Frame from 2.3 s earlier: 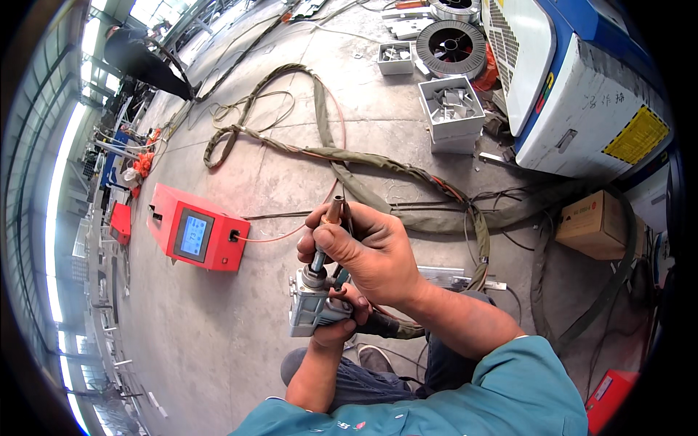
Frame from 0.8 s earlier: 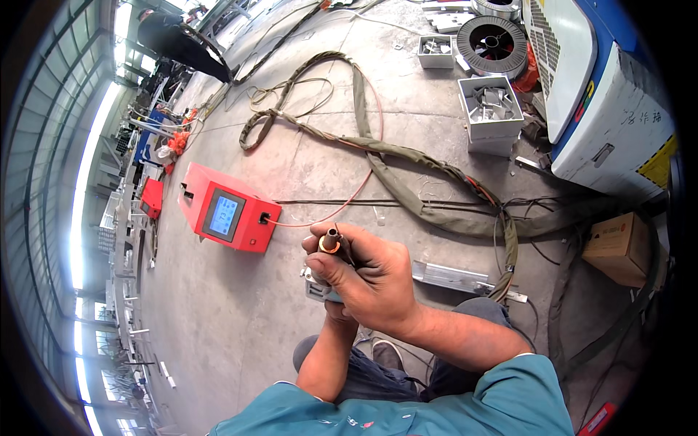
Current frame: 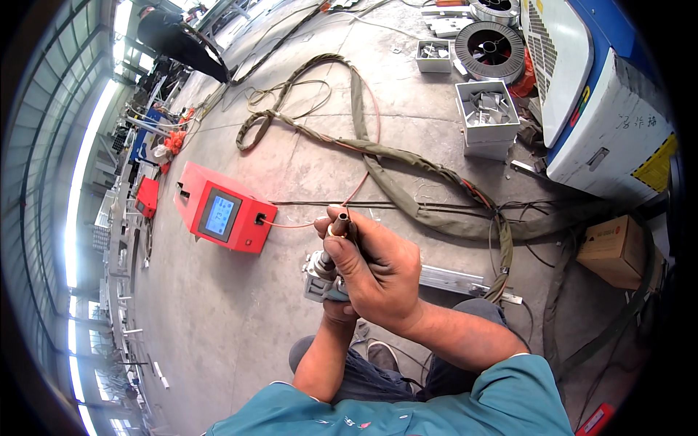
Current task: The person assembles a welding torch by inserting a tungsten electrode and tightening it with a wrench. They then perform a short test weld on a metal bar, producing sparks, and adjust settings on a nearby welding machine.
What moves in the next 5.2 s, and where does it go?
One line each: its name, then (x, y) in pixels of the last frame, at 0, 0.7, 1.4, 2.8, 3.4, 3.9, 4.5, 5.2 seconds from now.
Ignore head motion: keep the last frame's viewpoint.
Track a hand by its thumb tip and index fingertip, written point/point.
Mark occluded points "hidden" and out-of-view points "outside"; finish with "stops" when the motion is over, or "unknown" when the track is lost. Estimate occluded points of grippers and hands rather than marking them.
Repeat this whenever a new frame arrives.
silver welding torch with copper nozzle: (323, 275) (311, 267) (316, 265) (329, 230) (332, 276) (323, 275) (321, 285) (309, 273)
left hand: (345, 292)/(349, 260) (337, 296)/(344, 267) (346, 298)/(354, 256) (357, 284)/(381, 259) (369, 308)/(372, 270) (362, 313)/(364, 271) (350, 323)/(362, 286) (342, 296)/(350, 262)
right hand: (333, 244)/(333, 211) (330, 256)/(331, 217) (341, 264)/(340, 222) (310, 252)/(316, 214) (339, 262)/(335, 215) (343, 247)/(341, 190) (325, 256)/(324, 222) (314, 271)/(309, 249)

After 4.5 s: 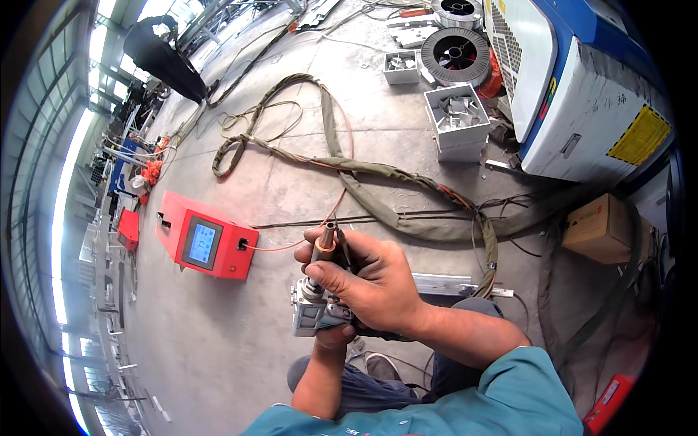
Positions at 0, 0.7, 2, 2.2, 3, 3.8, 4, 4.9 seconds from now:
silver welding torch with copper nozzle: (312, 302) (299, 291) (288, 338) (289, 337) (294, 335) (288, 333) stops
left hand: (345, 337)/(352, 299) (334, 311)/(338, 277) (266, 337)/(288, 317) (268, 341)/(293, 325) (290, 328)/(288, 321) (275, 342)/(283, 311) (273, 339)/(284, 309) (279, 341)/(262, 325)
right hand: (314, 271)/(309, 238) (304, 288)/(296, 267) (296, 348)/(302, 330) (301, 350)/(306, 335) (305, 349)/(301, 330) (309, 335)/(295, 315) stops

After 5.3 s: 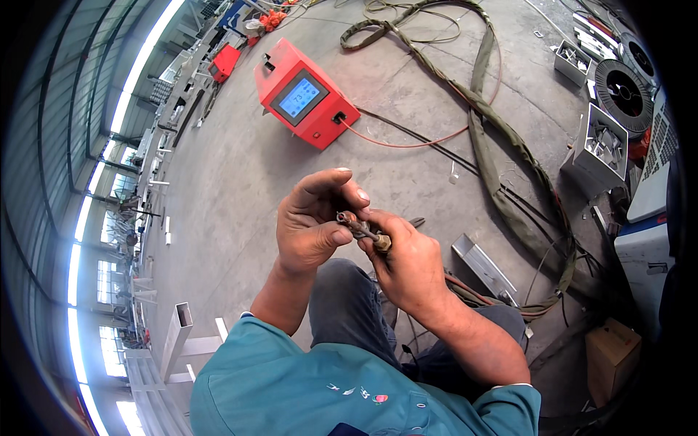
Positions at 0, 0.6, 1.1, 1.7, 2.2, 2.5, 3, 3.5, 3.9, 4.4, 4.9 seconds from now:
silver welding torch with copper nozzle: (364, 231) (375, 214) (404, 163) (465, 227) (458, 271) (452, 273) (453, 281) (453, 282) (451, 267) (451, 292) (467, 338)
left hand: (349, 241)/(346, 178) (353, 220)/(376, 181) (442, 253)/(427, 162) (429, 262)/(450, 240) (437, 284)/(460, 270) (430, 281)/(452, 270) (432, 287)/(453, 278) (432, 287)/(452, 279) (428, 279)/(453, 263) (425, 299)/(442, 275) (433, 339)/(463, 326)
right hand: (368, 244)/(373, 218) (411, 198)/(405, 180) (531, 178)/(528, 128) (378, 389)/(385, 367) (376, 393)/(385, 377) (388, 395)/(393, 387) (402, 383)/(406, 376) (388, 385)/(395, 367) (382, 391)/(383, 375) (499, 270)/(483, 266) (499, 316)/(486, 310)

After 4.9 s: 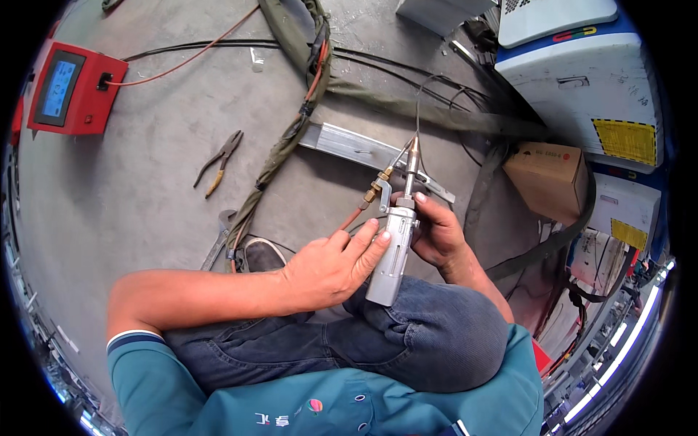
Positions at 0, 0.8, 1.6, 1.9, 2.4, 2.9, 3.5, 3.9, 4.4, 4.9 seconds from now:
silver welding torch with copper nozzle: (397, 240) (400, 244) (398, 239) (404, 210) (420, 201) (376, 214) (311, 234) (303, 239) (297, 243) (304, 236)
adjustable steel wrench: (218, 244) (218, 244) (218, 244) (218, 244) (218, 241) (183, 232) (186, 254) (195, 258) (216, 263) (221, 255)
left hand: (354, 269)/(384, 231) (363, 276)/(394, 249) (361, 272)/(394, 244) (361, 251)/(395, 222) (215, 258)/(208, 244) (189, 244)/(188, 240) (142, 333)/(148, 255) (118, 381)/(128, 277) (155, 412)/(131, 275) (155, 394)/(168, 275)
right hand: (418, 191)/(393, 194) (419, 201)/(394, 206) (417, 193)/(395, 199) (402, 202)/(395, 187) (414, 210)/(412, 177) (377, 242)/(350, 182) (308, 276)/(288, 191) (302, 282)/(284, 199) (296, 279)/(280, 203) (302, 271)/(289, 196)

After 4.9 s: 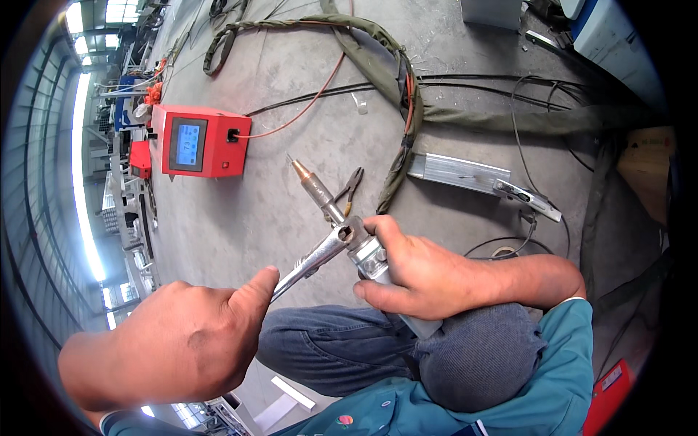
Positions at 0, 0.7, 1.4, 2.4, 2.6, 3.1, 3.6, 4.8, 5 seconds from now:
silver welding torch with copper nozzle: (374, 263) (388, 254) (398, 250) (356, 265) (358, 266) (350, 267) (348, 264) (368, 258) (367, 257)
adjustable steel wrench: (299, 271) (311, 256) (318, 250) (274, 274) (268, 272) (273, 268) (286, 255) (305, 241) (304, 239)
left hand: (234, 334)/(262, 279) (262, 299)/(287, 252) (282, 276)/(306, 242) (211, 327)/(234, 277) (209, 325)/(239, 271) (202, 310)/(223, 273) (235, 294)/(226, 285) (249, 303)/(268, 270) (243, 297)/(273, 258)
right hand: (366, 289)/(367, 232) (376, 280)/(377, 222) (387, 276)/(385, 217) (357, 303)/(346, 214) (359, 307)/(347, 217) (353, 306)/(345, 212) (349, 305)/(342, 208) (361, 290)/(349, 210) (362, 288)/(351, 210)

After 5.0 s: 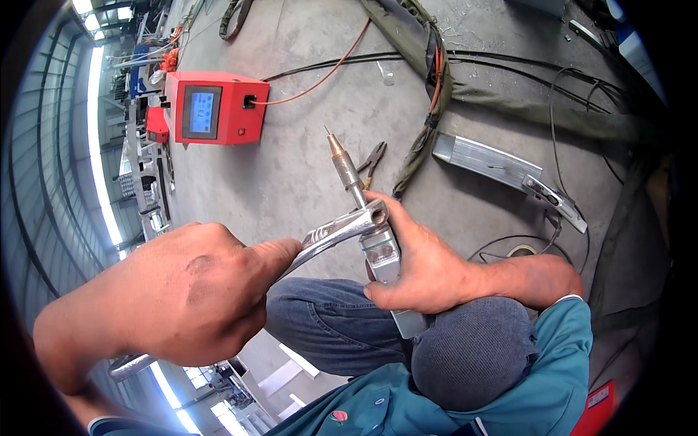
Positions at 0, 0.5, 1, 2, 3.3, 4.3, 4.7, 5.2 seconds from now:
silver welding torch with copper nozzle: (382, 253) (387, 252) (384, 246) (447, 192) (404, 193) (416, 205) stops
adjustable steel wrench: (311, 245) (313, 238) (309, 236) (351, 197) stops
left hand: (243, 305)/(278, 260) (245, 297)/(285, 247) (252, 287)/(285, 242) (375, 250)/(363, 197) (398, 230)/(394, 191) (414, 236)/(409, 199) stops
right hand: (373, 286)/(369, 197) (377, 284)/(374, 193) (376, 281)/(375, 187) (431, 172)/(449, 158) (411, 218)/(441, 171) (414, 229)/(443, 191) stops

